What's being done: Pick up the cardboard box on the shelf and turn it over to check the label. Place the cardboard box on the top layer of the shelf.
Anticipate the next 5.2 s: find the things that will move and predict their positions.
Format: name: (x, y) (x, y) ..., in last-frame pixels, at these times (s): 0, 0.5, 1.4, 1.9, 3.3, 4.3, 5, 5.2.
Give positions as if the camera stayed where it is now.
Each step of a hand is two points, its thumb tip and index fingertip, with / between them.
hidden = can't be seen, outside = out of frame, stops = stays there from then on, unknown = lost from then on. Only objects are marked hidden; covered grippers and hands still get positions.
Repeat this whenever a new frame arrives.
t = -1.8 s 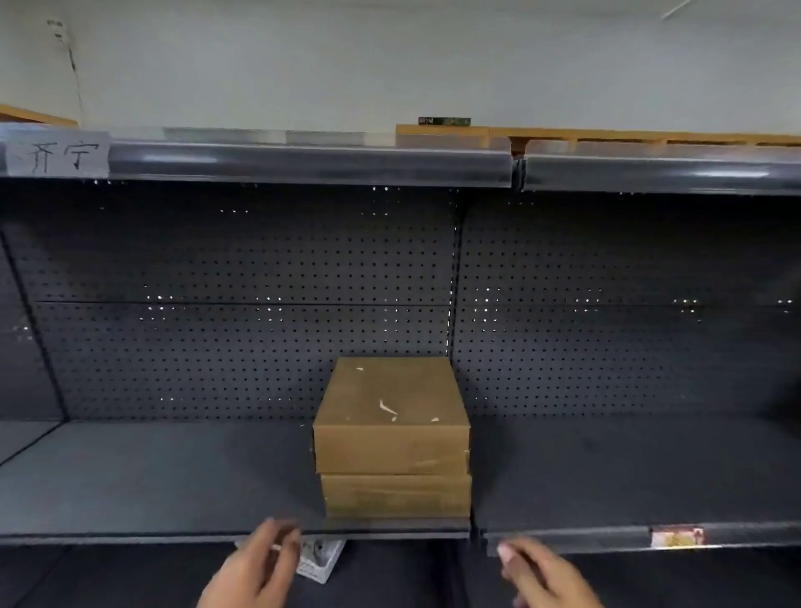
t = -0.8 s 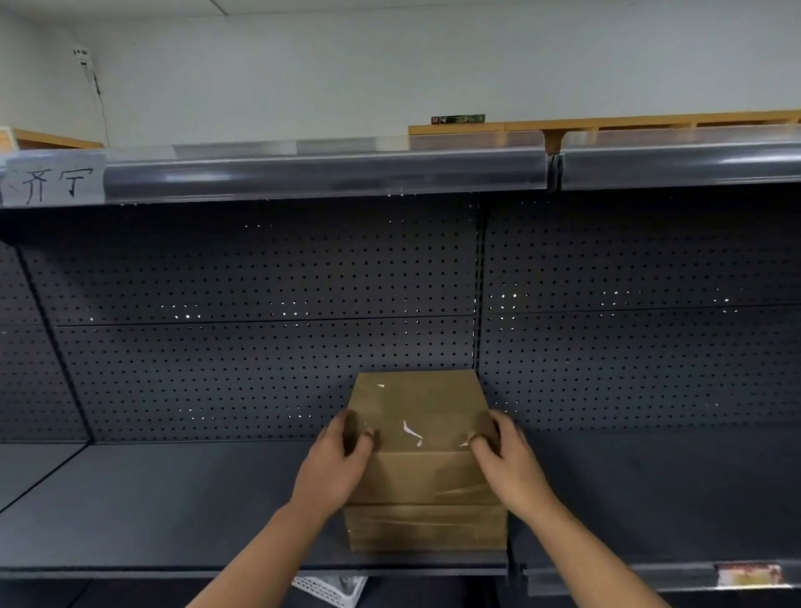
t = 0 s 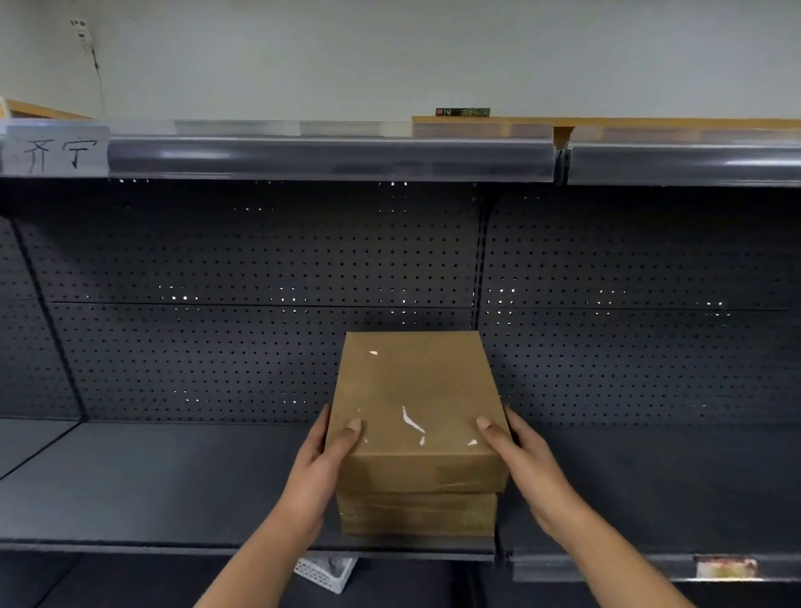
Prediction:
cardboard box labeled 汶上: (417, 414) (406, 443) (459, 502) (461, 479) (466, 414) (462, 472) (553, 497) (568, 509)
left hand: (363, 421)/(344, 399) (337, 487)/(315, 437) (295, 498)/(320, 455) (349, 412)/(365, 438) (336, 415)/(345, 372) (335, 469)/(354, 430) (390, 481)/(387, 421) (413, 493)/(399, 425)
right hand: (479, 419)/(480, 397) (482, 482)/(495, 429) (618, 449)/(538, 462) (565, 441)/(536, 434) (567, 411)/(542, 403) (592, 485)/(557, 469) (730, 516)/(673, 459) (751, 527)/(701, 474)

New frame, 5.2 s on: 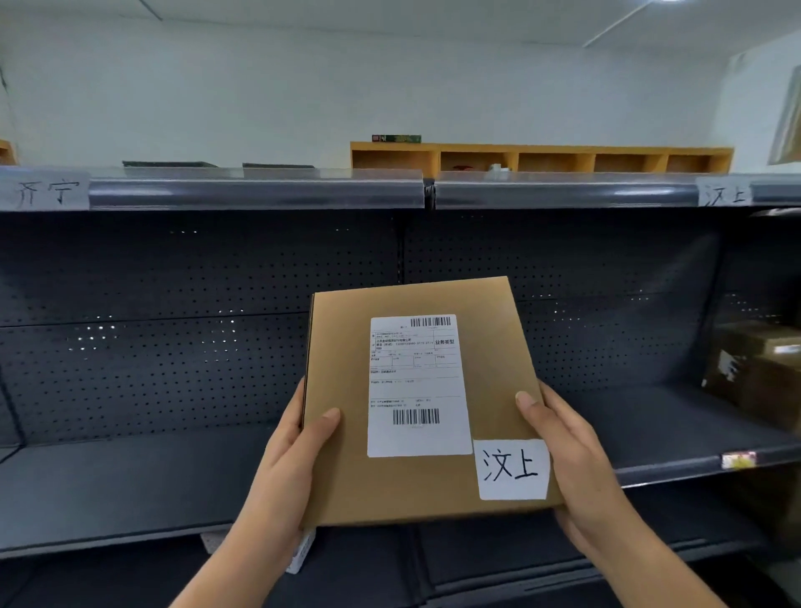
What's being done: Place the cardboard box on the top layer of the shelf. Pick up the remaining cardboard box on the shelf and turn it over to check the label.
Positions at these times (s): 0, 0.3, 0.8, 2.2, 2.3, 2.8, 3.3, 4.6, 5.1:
cardboard box labeled 汶上: (425, 404) (491, 358) (648, 251) (632, 171) (630, 177) (634, 174) (586, 157) stops
left hand: (333, 410)/(324, 373) (392, 347)/(363, 306) (592, 231)/(589, 191) (616, 137)/(613, 144) (612, 134)/(614, 145) (617, 113)/(599, 137) (652, 147)/(647, 115) (334, 390)/(336, 364) (322, 436)/(309, 422)
right hand: (520, 397)/(501, 376) (605, 349)/(578, 342) outside/(769, 234) (720, 126)/(722, 132) (712, 134)/(710, 140) (726, 118)/(732, 135) (697, 150)/(686, 129) (458, 365)/(451, 340) (403, 425)/(402, 410)

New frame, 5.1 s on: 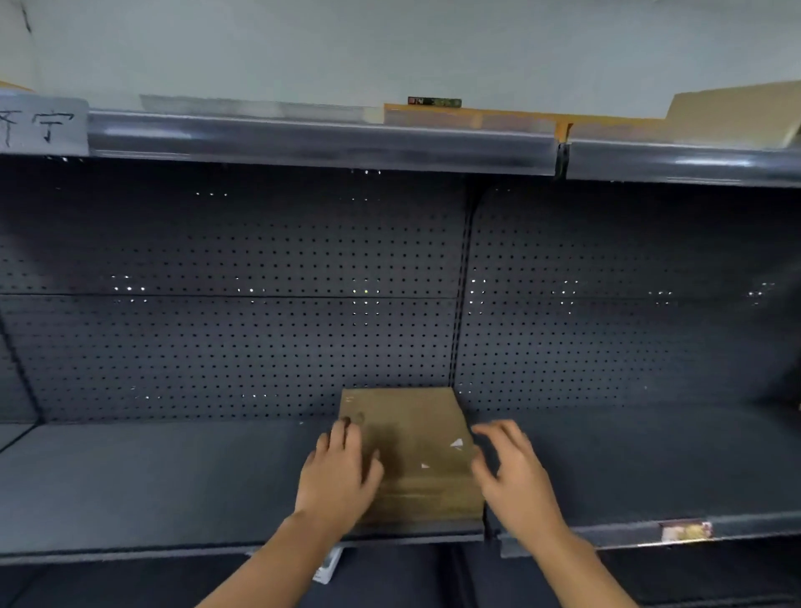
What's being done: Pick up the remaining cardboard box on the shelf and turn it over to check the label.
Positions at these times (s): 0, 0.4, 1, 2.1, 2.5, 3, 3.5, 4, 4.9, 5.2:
cardboard box labeled 济宁: (408, 456) (406, 454) (412, 441) (416, 439) (447, 444) (453, 449) (472, 434) (460, 435) (443, 399) (437, 412)
left hand: (373, 455)/(355, 432) (379, 449)/(336, 430) (378, 442)/(359, 438) (334, 502)/(332, 425) (324, 408)/(353, 426) (374, 417)/(388, 419) (393, 455)/(380, 385) (368, 469)/(358, 437) (366, 414)/(350, 385) (360, 421)/(341, 394)
right hand: (475, 453)/(472, 432) (464, 453)/(471, 436) (461, 433)/(458, 427) (491, 478)/(500, 424) (582, 409)/(522, 427) (567, 501)/(548, 445) (556, 412)/(542, 395) (548, 381)/(532, 378) (567, 405)/(553, 363) (530, 432)/(531, 392)

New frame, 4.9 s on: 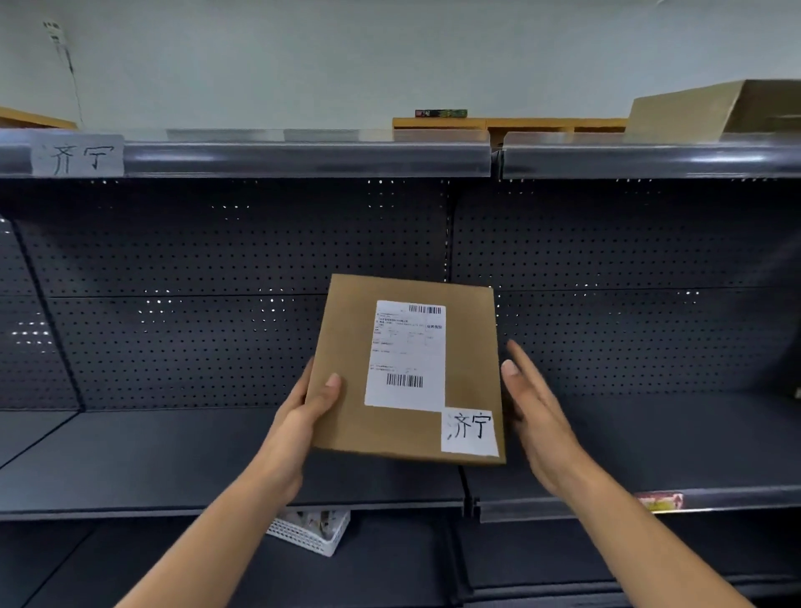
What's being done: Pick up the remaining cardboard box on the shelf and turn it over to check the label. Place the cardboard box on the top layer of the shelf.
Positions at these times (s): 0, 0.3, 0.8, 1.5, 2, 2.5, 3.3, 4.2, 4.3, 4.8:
cardboard box labeled 济宁: (411, 369) (407, 381) (400, 399) (401, 403) (400, 411) (314, 427) outside (44, 52) (74, 79) (106, 112)
left hand: (342, 378)/(333, 358) (334, 380)/(325, 365) (331, 432)/(312, 389) (322, 435)/(311, 395) (321, 418)/(302, 374) (199, 434)/(200, 386) outside outside outside (32, 85)/(32, 87)
right hand: (502, 363)/(505, 336) (483, 394)/(488, 362) (486, 422)/(497, 376) (491, 428)/(497, 385) (480, 419)/(481, 384) (413, 399)/(400, 366) outside (139, 28)/(147, 35) (165, 62)/(166, 65) (176, 101)/(181, 99)

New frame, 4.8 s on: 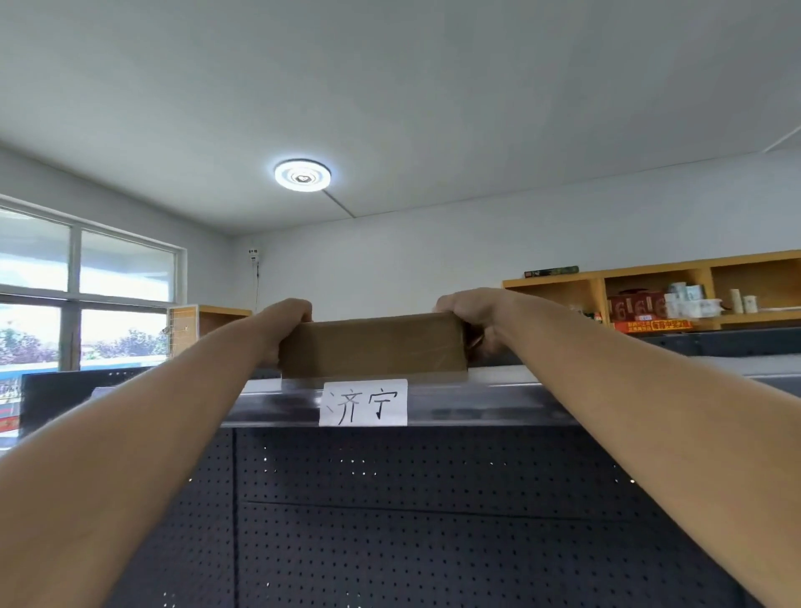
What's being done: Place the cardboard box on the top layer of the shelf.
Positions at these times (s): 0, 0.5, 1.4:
cardboard box labeled 济宁: (373, 349) (376, 348) (326, 370)
left hand: (310, 328)/(308, 328) (306, 296)/(305, 320) (375, 507)/(390, 478)
right hand: (432, 332)/(434, 327) (450, 293)/(458, 308) (507, 495)/(492, 472)

